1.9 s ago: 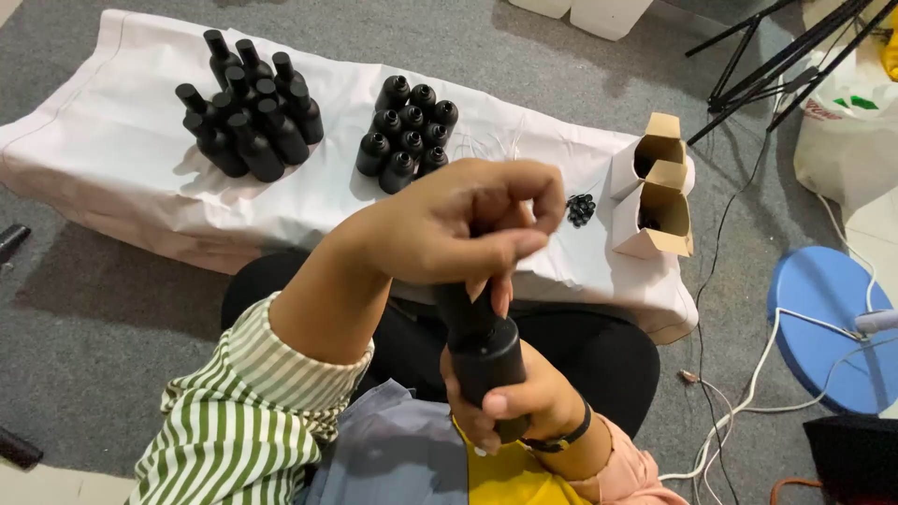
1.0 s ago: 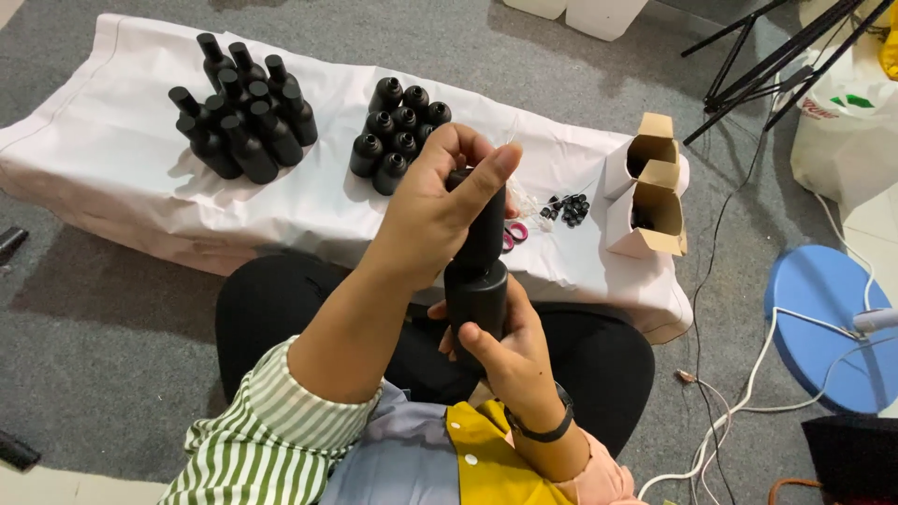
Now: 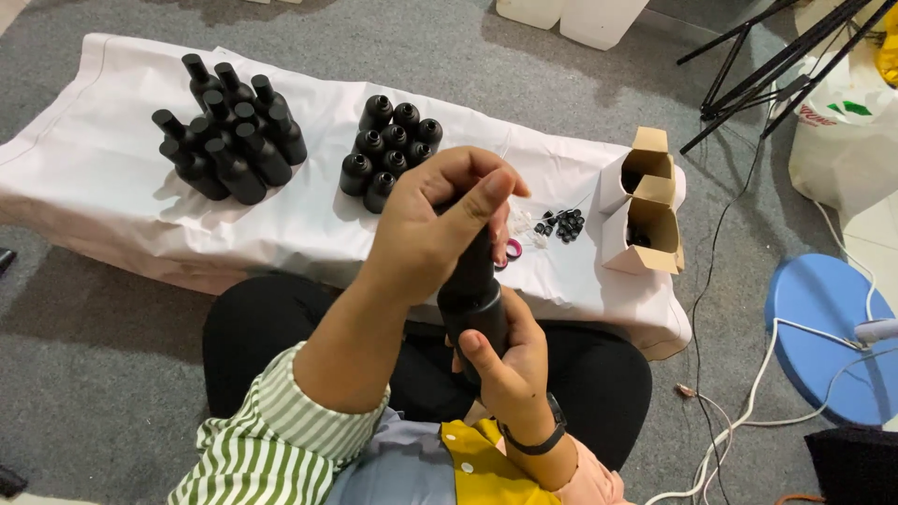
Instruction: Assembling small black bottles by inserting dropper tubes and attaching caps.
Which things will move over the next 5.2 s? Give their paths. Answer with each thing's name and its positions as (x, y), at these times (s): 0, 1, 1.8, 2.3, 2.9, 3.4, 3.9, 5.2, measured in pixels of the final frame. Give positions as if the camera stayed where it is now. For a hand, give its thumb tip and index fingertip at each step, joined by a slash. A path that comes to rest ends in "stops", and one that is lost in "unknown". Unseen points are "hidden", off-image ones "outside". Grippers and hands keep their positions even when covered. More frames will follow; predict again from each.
small matte black bottle: (470, 260) (475, 274) (466, 292) (449, 248) (510, 319) (500, 332) (497, 344) (474, 318)
black cylindrical pressing tool: (476, 331) (474, 366) (490, 372) (528, 291) (604, 234) (617, 233) (627, 267) (484, 354)
left hand: (505, 180)/(519, 196) (515, 197)/(507, 235) (487, 215)/(486, 250) (437, 251)/(446, 202) (493, 302)/(520, 385) (479, 307)/(530, 369) (499, 373)/(491, 343) (494, 222)/(513, 269)
right hand: (468, 333)/(469, 295) (505, 347)/(445, 334) (527, 331)/(452, 369) (550, 330)/(543, 259) (692, 214)/(598, 187) (708, 210)/(620, 158) (728, 259)/(626, 217) (464, 384)/(489, 315)

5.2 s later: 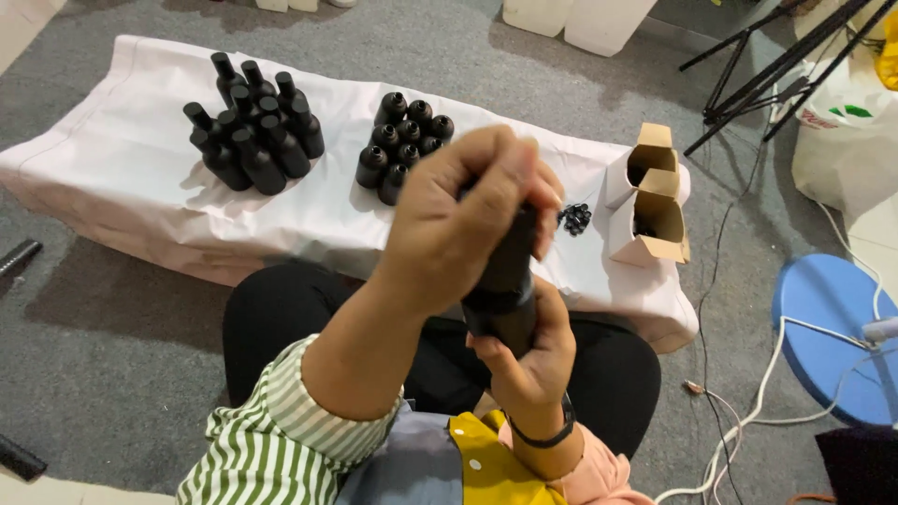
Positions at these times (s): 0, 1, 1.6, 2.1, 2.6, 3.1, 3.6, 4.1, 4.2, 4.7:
small matte black bottle: (505, 250) (543, 295) (483, 262) (500, 307) (497, 309) (486, 305) (484, 325) (443, 334) (429, 329) (362, 325)
black cylindrical pressing tool: (502, 317) (523, 381) (522, 356) (603, 251) (556, 211) (553, 222) (529, 241) (482, 251) (471, 245) (392, 220)
left hand: (527, 155)/(540, 207) (590, 203)/(590, 258) (454, 214)/(512, 211) (475, 353)/(502, 280) (470, 329)/(508, 307) (479, 348)/(489, 280) (486, 362)/(494, 299) (438, 304)/(468, 293) (421, 297)/(457, 290) (354, 294)/(391, 272)
right hand: (485, 340)/(506, 284) (574, 360)/(477, 361) (603, 358)/(473, 285) (661, 251)/(629, 193) (595, 213)/(527, 159) (586, 233)/(534, 181) (562, 258)/(519, 202) (509, 270)/(472, 221) (494, 271)/(459, 227) (413, 244)/(373, 187)

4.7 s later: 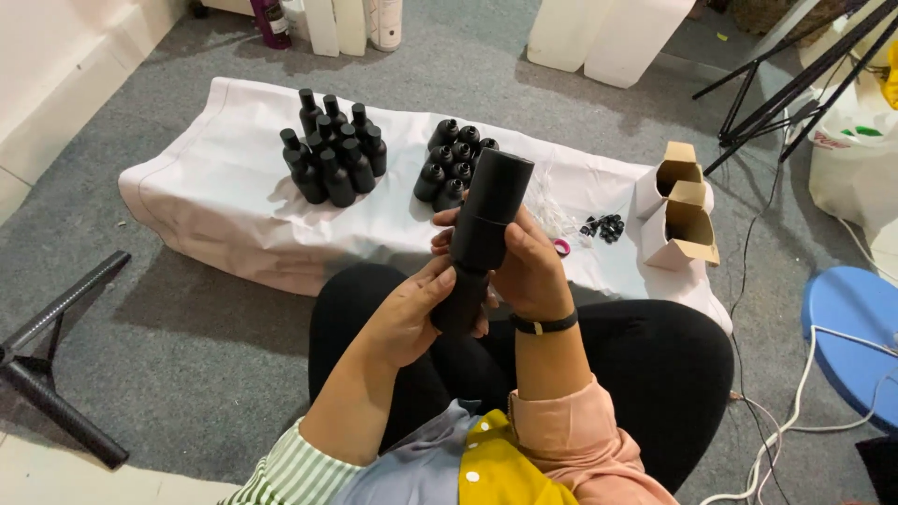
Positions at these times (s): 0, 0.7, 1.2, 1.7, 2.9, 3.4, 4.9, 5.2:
small matte black bottle: (459, 300) (491, 301) (532, 264) (539, 258) (545, 260) (533, 255) (522, 250) (525, 250)
black cylindrical pressing tool: (490, 210) (534, 211) (562, 182) (565, 184) (571, 196) (568, 194) (560, 204) (561, 210)
left hand: (454, 273)/(480, 257) (485, 275)/(509, 254) (531, 245)/(537, 225) (544, 241)/(534, 226) (548, 246)/(541, 237) (553, 248)/(530, 236) (545, 257)/(520, 242) (549, 258)/(522, 239)
right hand: (509, 228)/(472, 186) (569, 226)/(496, 183) (572, 207)/(535, 168) (585, 203)/(538, 175) (591, 214)/(565, 189) (581, 216)/(552, 188) (563, 229)/(551, 203) (554, 236)/(549, 198)

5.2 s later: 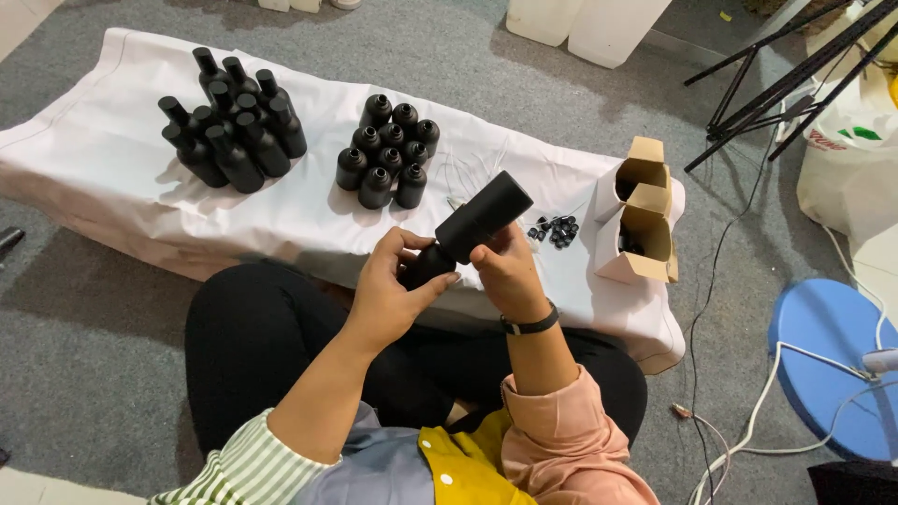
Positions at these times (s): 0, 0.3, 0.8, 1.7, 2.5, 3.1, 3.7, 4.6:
black cylindrical pressing tool: (483, 217) (481, 212) (561, 184) (554, 178) stops
left hand: (455, 279)/(427, 252) (456, 277)/(431, 251) (437, 269)/(413, 245) (422, 242)/(443, 238) (429, 268)/(443, 259) (452, 282)/(449, 267) (467, 292)/(422, 260) (452, 293)/(422, 256)
right hand: (471, 249)/(476, 200) (498, 215)/(475, 189) (547, 191)/(572, 175) (460, 242)/(452, 192) (470, 240)/(454, 230) (475, 242)/(459, 233) (471, 252)/(451, 220) (462, 235)/(459, 219)

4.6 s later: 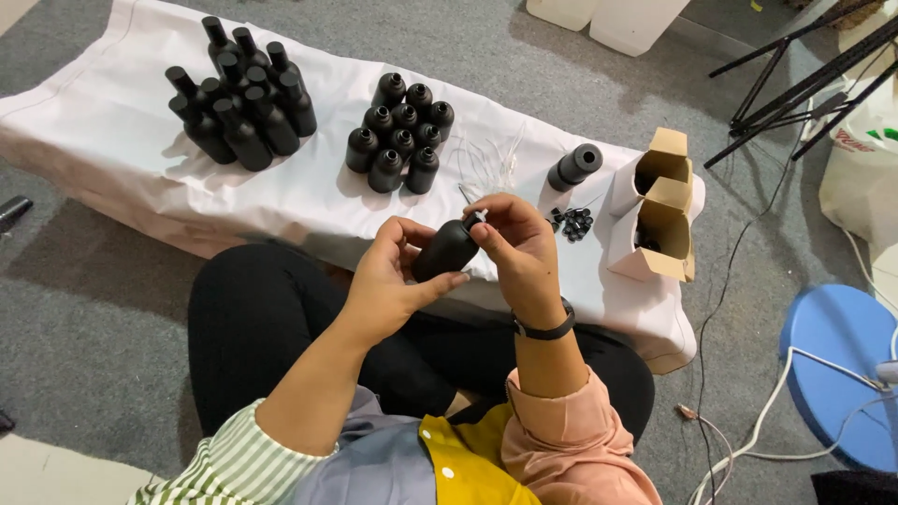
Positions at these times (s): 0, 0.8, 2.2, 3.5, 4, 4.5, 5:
small matte black bottle: (446, 251) (449, 246) (445, 257) (443, 256) (443, 252) (437, 241) (411, 221)
left hand: (463, 283)/(433, 243) (455, 273)/(436, 240) (418, 227)/(426, 231) (446, 278)/(439, 244) (446, 273)/(432, 244) (432, 248)/(420, 233) (407, 227)/(402, 218)
right hand: (477, 223)/(474, 206) (487, 223)/(470, 205) (487, 221)/(460, 214) (470, 222)/(459, 212) (475, 222)/(454, 213) (501, 198)/(509, 183) (561, 226)/(556, 218)

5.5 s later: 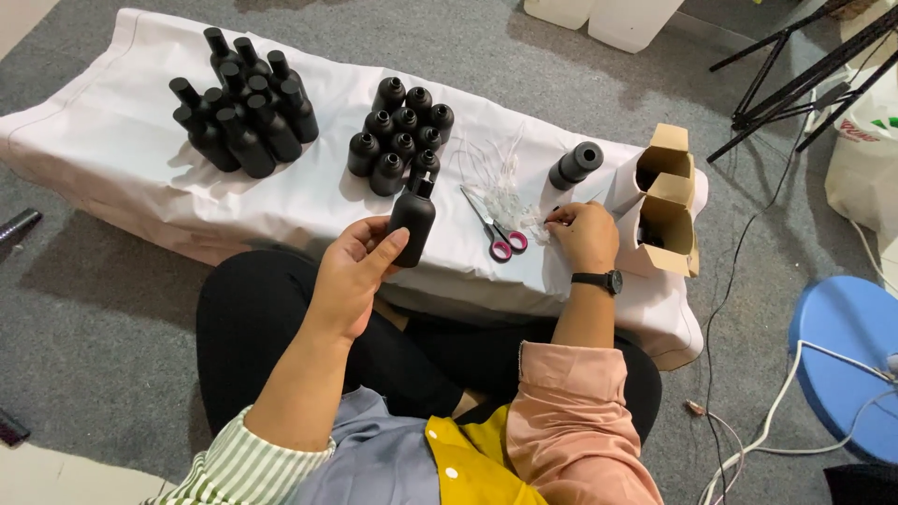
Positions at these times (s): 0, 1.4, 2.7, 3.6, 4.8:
small matte black bottle: (411, 224) (446, 248) (436, 259) (433, 261) (433, 251)
small black nozzle cap: hidden (551, 189) (496, 220) (500, 220) (491, 220)
left hand: (405, 231)/(403, 222) (439, 255)/(442, 230) (435, 249)/(443, 239) (442, 257)/(443, 241) (460, 261)/(435, 237)
right hand: (552, 228)/(552, 221) (561, 193)/(557, 184) (513, 217)/(500, 208) (512, 220)/(509, 206) (504, 221)/(502, 211)

